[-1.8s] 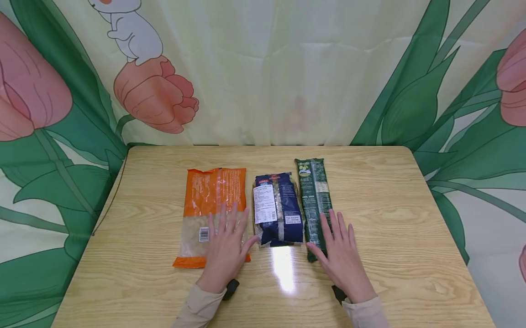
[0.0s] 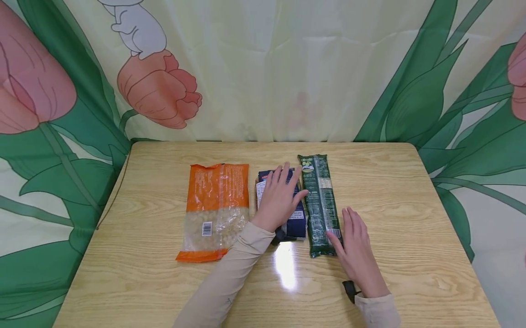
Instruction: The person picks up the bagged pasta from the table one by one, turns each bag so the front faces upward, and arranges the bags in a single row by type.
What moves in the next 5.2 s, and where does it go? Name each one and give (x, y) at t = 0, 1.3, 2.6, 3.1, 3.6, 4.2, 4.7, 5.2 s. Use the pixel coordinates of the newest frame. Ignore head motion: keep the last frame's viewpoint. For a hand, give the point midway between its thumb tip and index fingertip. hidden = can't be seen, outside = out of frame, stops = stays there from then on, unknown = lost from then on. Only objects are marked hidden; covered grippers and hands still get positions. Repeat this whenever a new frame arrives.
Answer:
left hand: (308, 179) (318, 155) (310, 161) (310, 162) (314, 160) (316, 159) stops
right hand: (339, 221) (342, 222) (338, 229) (337, 228) (340, 227) (347, 228) (338, 226) (331, 226)

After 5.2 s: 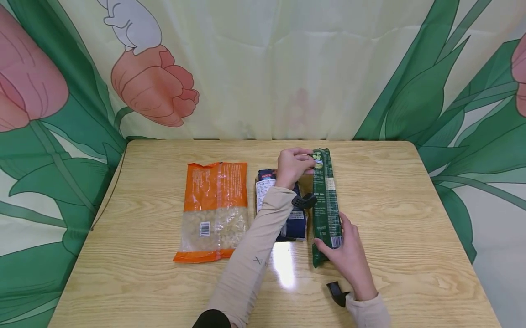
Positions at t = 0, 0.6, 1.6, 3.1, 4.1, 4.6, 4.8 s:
left hand: (319, 157) (319, 156) (318, 159) (311, 160) (317, 164) (319, 167) (320, 169)
right hand: (331, 226) (328, 228) (334, 227) (339, 218) stops

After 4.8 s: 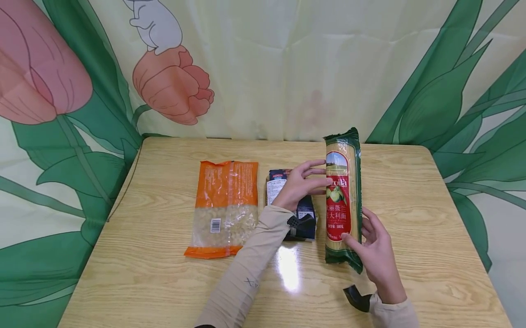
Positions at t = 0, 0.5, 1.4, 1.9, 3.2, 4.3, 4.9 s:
left hand: (332, 171) (333, 181) (329, 182) (330, 182) (335, 182) (338, 184) (340, 186)
right hand: (352, 219) (356, 223) (353, 225) (352, 220) (358, 214) (358, 216) (363, 217)

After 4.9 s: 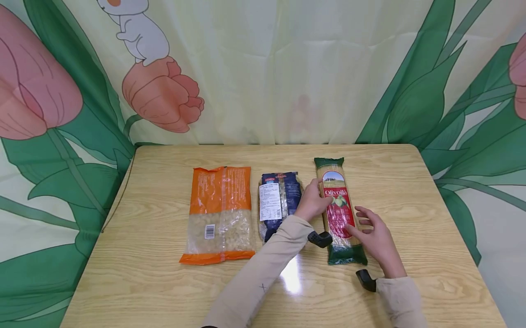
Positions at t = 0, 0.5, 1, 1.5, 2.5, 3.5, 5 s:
left hand: (330, 187) (320, 180) (300, 172) (274, 171) (266, 182) (267, 183) (272, 179)
right hand: (354, 217) (348, 211) (334, 211) (320, 208) (303, 211) (302, 211) (294, 210)

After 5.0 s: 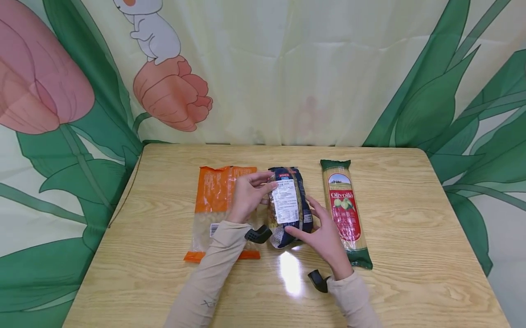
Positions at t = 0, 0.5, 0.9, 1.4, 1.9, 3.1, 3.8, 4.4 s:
right hand: (299, 211) (296, 209) (298, 212) (307, 209) (311, 209) (309, 205) (300, 207) (308, 204)

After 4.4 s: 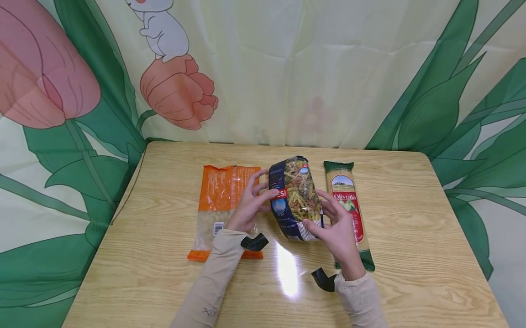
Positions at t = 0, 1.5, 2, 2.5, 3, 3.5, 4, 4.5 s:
blue Agnesi pasta bag: (294, 198) (291, 199) (295, 202) (296, 203) (299, 205) (306, 205) stops
left hand: (274, 179) (271, 181) (276, 182) (278, 183) (284, 186) (290, 186) (281, 185) (264, 183)
right hand: (313, 205) (316, 211) (317, 212) (316, 214) (319, 214) (326, 215) (320, 212) (299, 212)

